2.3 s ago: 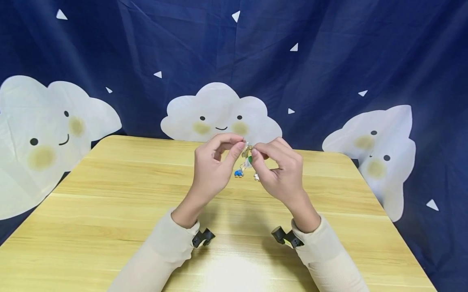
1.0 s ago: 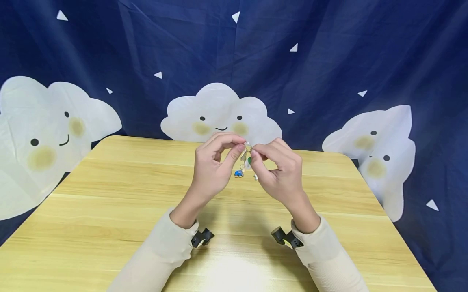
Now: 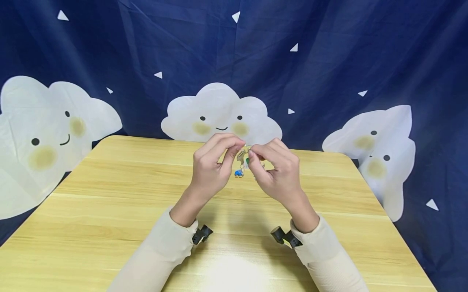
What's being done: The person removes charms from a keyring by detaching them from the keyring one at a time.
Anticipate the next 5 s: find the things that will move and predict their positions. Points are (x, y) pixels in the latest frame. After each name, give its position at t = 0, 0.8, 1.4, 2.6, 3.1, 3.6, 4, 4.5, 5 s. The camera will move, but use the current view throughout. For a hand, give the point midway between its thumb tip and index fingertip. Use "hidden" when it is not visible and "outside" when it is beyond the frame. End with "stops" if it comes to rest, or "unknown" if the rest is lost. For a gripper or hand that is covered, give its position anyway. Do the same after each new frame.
keyring with green, blue and white charms: (247, 162) (246, 163) (245, 163) (241, 164) (235, 178) (228, 179) (229, 176) (230, 171) (230, 170)
small silver-grey charm: (241, 158) (239, 158) (240, 160) (225, 158) (217, 183) (216, 185) (213, 181) (213, 173) (214, 171)
left hand: (241, 144) (239, 145) (238, 145) (226, 146) (219, 175) (216, 180) (213, 175) (212, 168) (211, 166)
right hand: (250, 153) (249, 154) (250, 153) (240, 157) (232, 176) (225, 175) (223, 171) (226, 166) (227, 164)

